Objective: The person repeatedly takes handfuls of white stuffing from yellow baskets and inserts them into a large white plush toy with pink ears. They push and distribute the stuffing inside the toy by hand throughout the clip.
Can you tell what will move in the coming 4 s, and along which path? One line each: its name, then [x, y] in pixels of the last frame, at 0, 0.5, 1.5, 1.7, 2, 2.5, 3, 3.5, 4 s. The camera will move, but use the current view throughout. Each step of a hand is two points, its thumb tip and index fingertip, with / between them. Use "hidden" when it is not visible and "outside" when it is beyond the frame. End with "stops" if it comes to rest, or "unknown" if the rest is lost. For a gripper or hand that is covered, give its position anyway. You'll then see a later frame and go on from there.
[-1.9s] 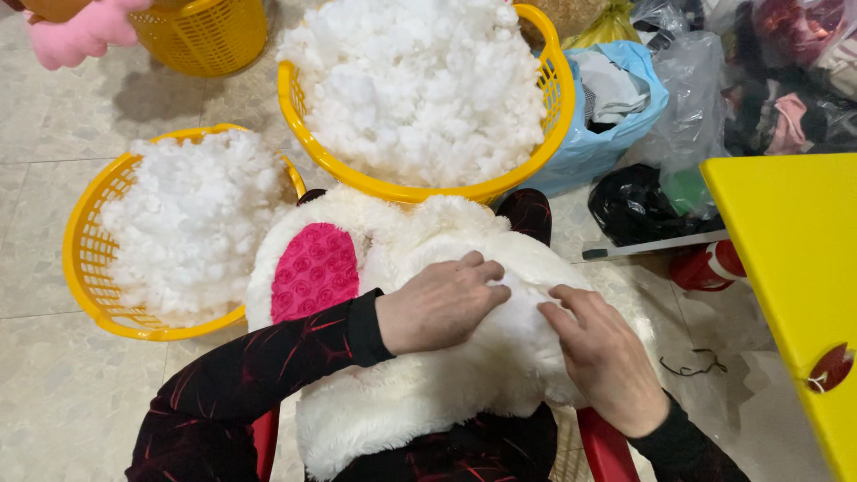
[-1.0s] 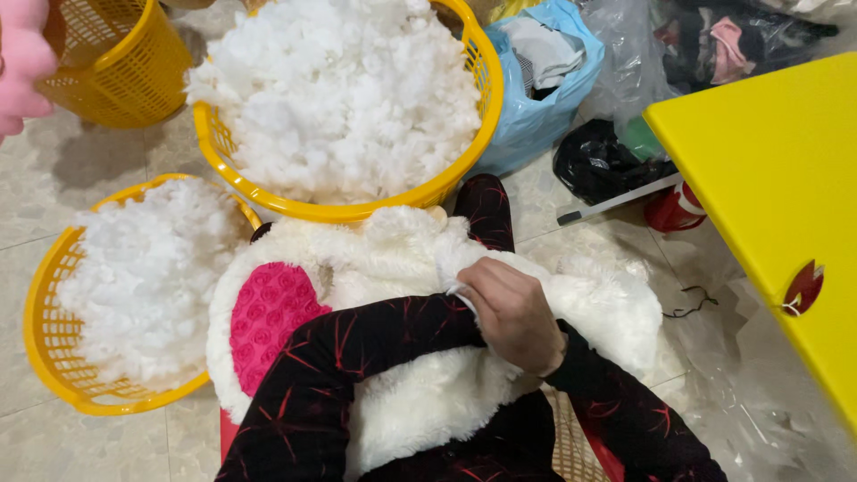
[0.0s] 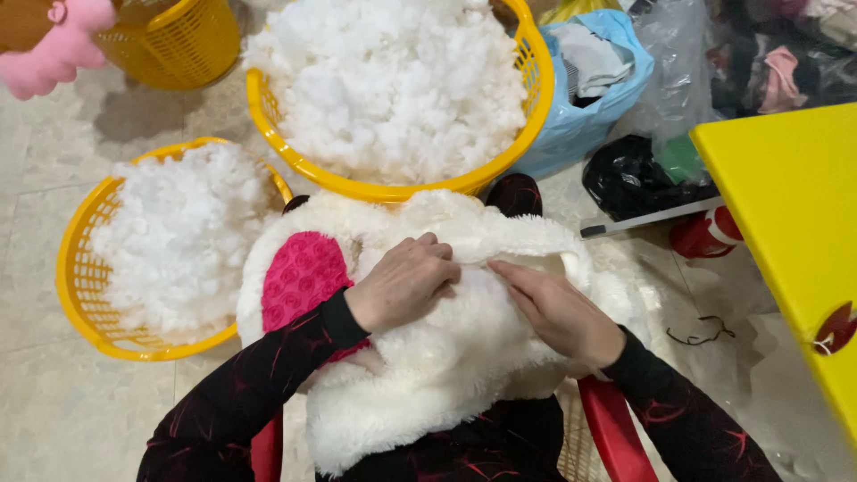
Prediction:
white plush toy with pink ears: [428, 328] [414, 325] [397, 337] [401, 341] [407, 335] [419, 327] [388, 347] [408, 338] [404, 327]
left hand: [450, 294]/[448, 287] [455, 243]/[453, 235] [419, 395]/[442, 343] [329, 413]/[339, 409] [403, 344]/[395, 327] [426, 337]/[425, 251] [443, 265]/[435, 254] [422, 289]/[441, 249] [391, 368]/[407, 272]
right hand: [515, 296]/[493, 270] [467, 293]/[447, 275] [545, 301]/[520, 274] [523, 307]/[499, 285] [497, 307]/[477, 283] [490, 343]/[470, 333] [430, 310]/[403, 312] [520, 304]/[510, 278] [439, 170]/[442, 146]

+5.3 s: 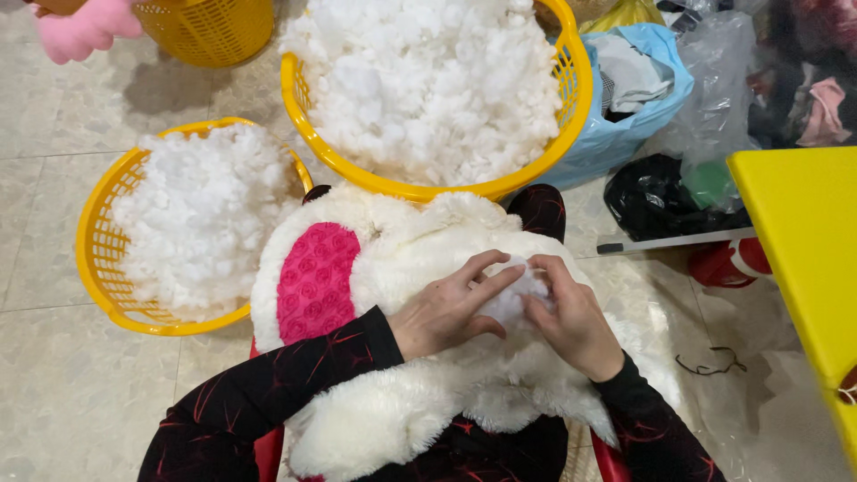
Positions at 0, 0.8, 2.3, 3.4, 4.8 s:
handful of white stuffing: [520, 288] [497, 299] [491, 299] hidden hidden
handful of white stuffing: hidden hidden hidden [480, 153] [508, 292]
left hand: [499, 335]/[518, 274] [448, 302]/[450, 296] [450, 317]/[454, 312] [455, 244]/[408, 155] [457, 278]/[467, 274]
right hand: [527, 299]/[529, 261] [531, 301]/[535, 271] [513, 256]/[511, 243] [509, 136]/[507, 124] [542, 302]/[538, 299]

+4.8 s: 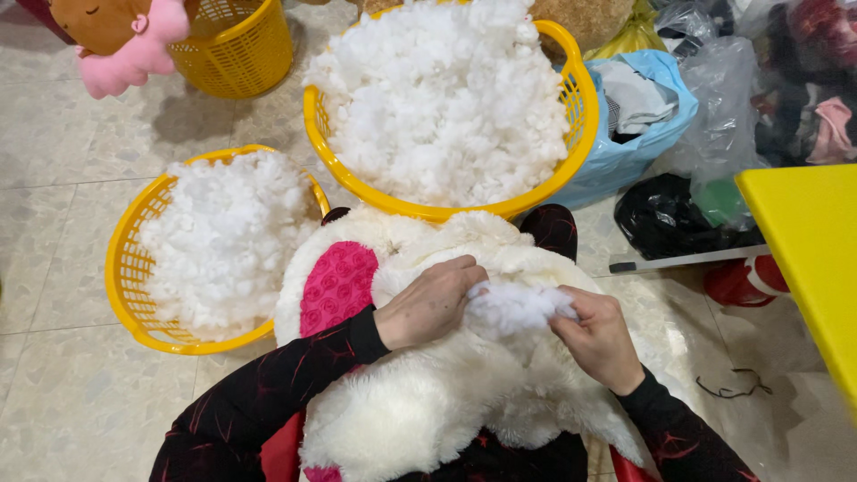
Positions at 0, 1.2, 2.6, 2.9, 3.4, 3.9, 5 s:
white plush toy with pink ears: [449, 348] [447, 350] [445, 340] [429, 336] [425, 329] [440, 345] [440, 345]
handful of white stuffing: hidden hidden hidden hidden [465, 140] [514, 286] [515, 301]
left hand: [468, 292]/[478, 288] [490, 339]/[508, 281] [470, 346]/[475, 304] [475, 382]/[500, 340] [421, 416]/[457, 406] [515, 328]/[497, 233] [482, 321]/[481, 257]
right hand: [552, 316]/[548, 312] [540, 337]/[528, 284] [526, 276]/[530, 264] [443, 211]/[417, 154] [461, 152]/[457, 138] [508, 297]/[502, 269] [554, 339]/[546, 275]

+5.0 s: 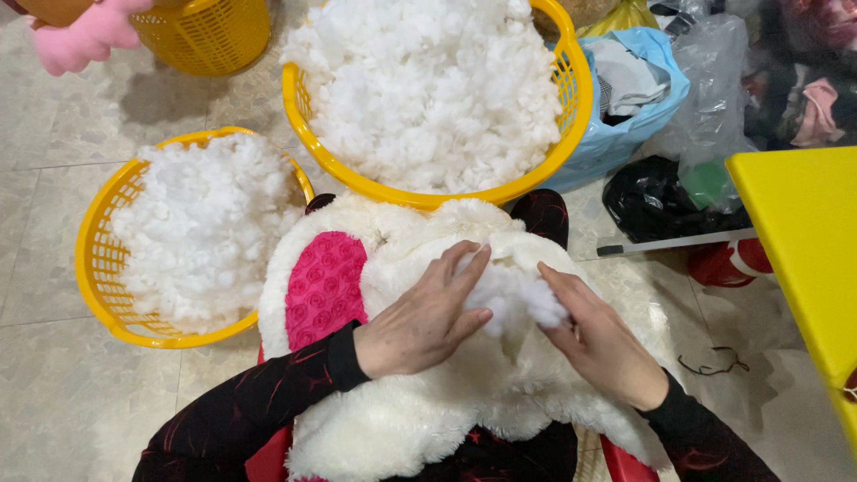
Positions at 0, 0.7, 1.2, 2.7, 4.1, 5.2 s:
white plush toy with pink ears: [435, 341] [435, 341] [446, 352] [446, 346] [443, 337] [430, 301]
handful of white stuffing: [513, 297] [509, 311] [530, 309] [509, 302] [525, 289] hidden
left hand: [480, 319]/[479, 253] [466, 293]/[473, 286] [485, 329]/[485, 312] [453, 311]/[459, 310] [515, 329]/[527, 287] [500, 245]/[497, 218]
right hand: [551, 334]/[544, 269] [530, 320]/[525, 301] [547, 311]/[547, 294] [569, 306]/[557, 290] [567, 247]/[572, 243] [504, 96]/[508, 93]

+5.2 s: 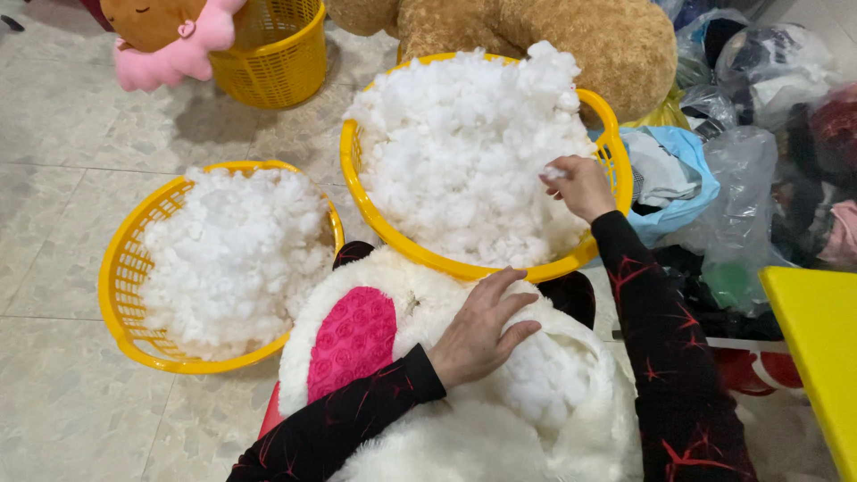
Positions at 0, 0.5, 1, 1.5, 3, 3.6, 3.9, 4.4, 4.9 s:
white plush toy with pink ears: [455, 375] [476, 426] [476, 426] [475, 428] [470, 418] [472, 399] [465, 381] [479, 431] [479, 431]
handful of white stuffing: [552, 175] [550, 350] [567, 389] [556, 377] [528, 381] hidden hidden hidden hidden
handful of white stuffing: hidden hidden hidden hidden hidden hidden hidden [589, 209] [588, 366]
left hand: [533, 329]/[531, 301] [549, 342]/[546, 294] [567, 390]/[574, 370] [522, 370]/[539, 335] [487, 350]/[484, 343] [505, 401]/[528, 383] [516, 386]/[535, 360] [517, 260]/[506, 216] [562, 384]/[579, 369]
right hand: [543, 178]/[546, 175] [561, 380]/[546, 350] [584, 399]/[582, 381] [588, 400]/[593, 367] [554, 408]/[553, 396] [546, 236]/[552, 201] [537, 247]/[534, 233] [577, 216]/[572, 201] [598, 373]/[575, 343]

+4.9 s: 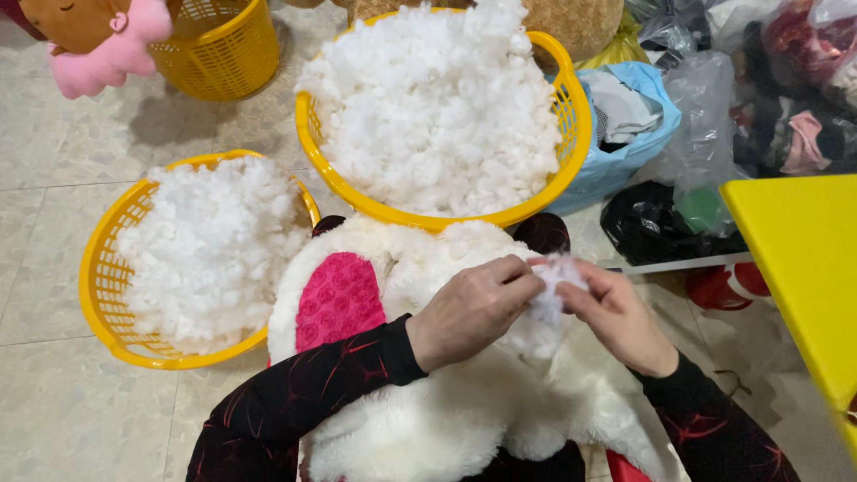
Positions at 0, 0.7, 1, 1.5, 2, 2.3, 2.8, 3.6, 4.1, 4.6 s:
white plush toy with pink ears: [455, 361] [455, 361] [455, 361] [455, 361] [455, 361] [454, 371] [456, 361] [436, 325] [443, 352] [443, 352]
handful of white stuffing: [552, 288] [544, 319] [545, 328] [543, 322] [525, 332] [521, 310] [516, 324] hidden hidden hidden
handful of white stuffing: hidden hidden hidden hidden hidden hidden hidden hidden [521, 149] [522, 295]
left hand: [528, 307]/[540, 290] [539, 338]/[550, 291] [513, 325]/[530, 315] [482, 302]/[494, 287] [500, 322]/[518, 312] [475, 328]/[497, 309] [478, 360]/[472, 353] [510, 354]/[514, 341] [468, 210]/[463, 186] [516, 337]/[516, 247]
right hand: [564, 294]/[541, 271] [556, 327]/[554, 318] [564, 330]/[559, 316] [591, 338]/[587, 322] [549, 332]/[546, 321] [550, 329]/[545, 310] [580, 365]/[542, 349] [495, 214]/[481, 201] [516, 144]/[513, 135] [539, 310]/[529, 282]

